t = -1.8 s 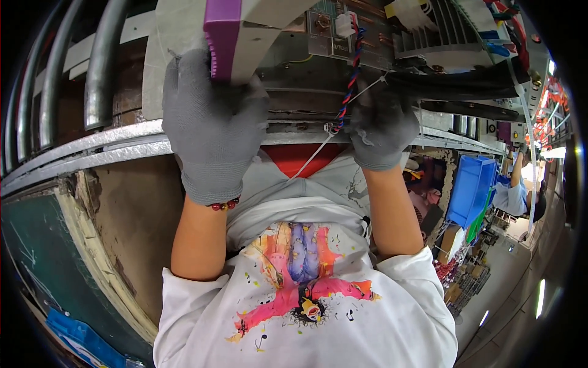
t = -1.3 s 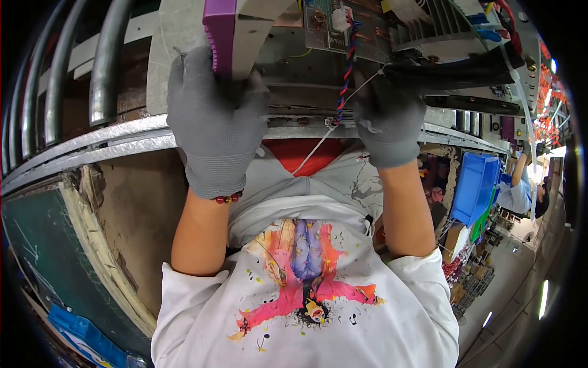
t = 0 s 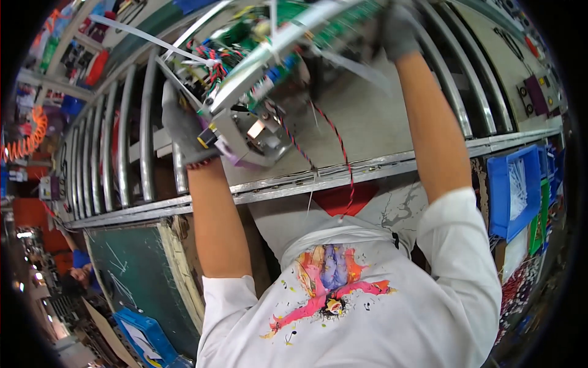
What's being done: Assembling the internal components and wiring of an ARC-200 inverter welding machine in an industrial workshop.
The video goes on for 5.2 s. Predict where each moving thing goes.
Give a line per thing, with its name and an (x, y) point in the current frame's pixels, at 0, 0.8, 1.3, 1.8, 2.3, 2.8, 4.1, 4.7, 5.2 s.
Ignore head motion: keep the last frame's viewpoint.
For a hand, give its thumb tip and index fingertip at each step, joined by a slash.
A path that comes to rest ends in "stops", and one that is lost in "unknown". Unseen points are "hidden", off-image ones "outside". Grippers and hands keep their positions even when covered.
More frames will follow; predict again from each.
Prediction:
open inverter welding machine chassis: (276, 55) (269, 71) (296, 106) (260, 89) (292, 75) (288, 79) (285, 95) stops
red-black wire with white connector and zip tie: (347, 204) hidden hidden hidden hidden hidden (386, 121) (398, 112) (411, 85)
left hand: (175, 88)/(186, 81) (373, 191)/(361, 161) (143, 111)/(159, 92) (213, 137)/(207, 127) (229, 142)/(225, 129) (221, 143)/(218, 132) (401, 113)/(391, 108) (398, 93)/(401, 118) (391, 113)/(397, 78)
right hand: (388, 4)/outside (416, 59)/(413, 38) (420, 96)/(394, 69) (384, 133)/(381, 114) (366, 91)/(367, 82) (383, 123)/(383, 104) (398, 131)/(404, 114) (410, 117)/(413, 96) (411, 94)/(432, 83)

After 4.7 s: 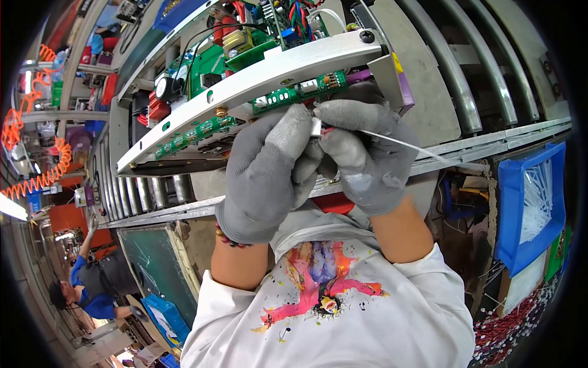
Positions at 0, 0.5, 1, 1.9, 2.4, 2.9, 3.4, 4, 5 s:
open inverter welding machine chassis: (253, 87) (253, 87) (253, 87) (253, 87) (253, 87) (253, 87) (253, 87) (253, 87) (236, 100)
red-black wire with white connector and zip tie: (320, 128) (333, 88) (346, 78) (294, 83) (266, 100) (268, 85) (268, 85) (268, 85) hidden
left hand: (294, 113)/(316, 138) (298, 136)/(291, 93) (315, 134)/(315, 84) (304, 153)/(251, 127) (214, 196)/(258, 119) (254, 235)/(228, 184) (261, 189)/(251, 175) (264, 191)/(256, 177) (205, 166)/(200, 158)
right hand: (316, 142)/(317, 112) (320, 107)/(337, 88) (325, 97)/(331, 80) (300, 128)/(273, 94) (255, 128)/(237, 114) (301, 183)/(305, 130) (276, 131)/(275, 104) (247, 105)/(230, 109) unknown

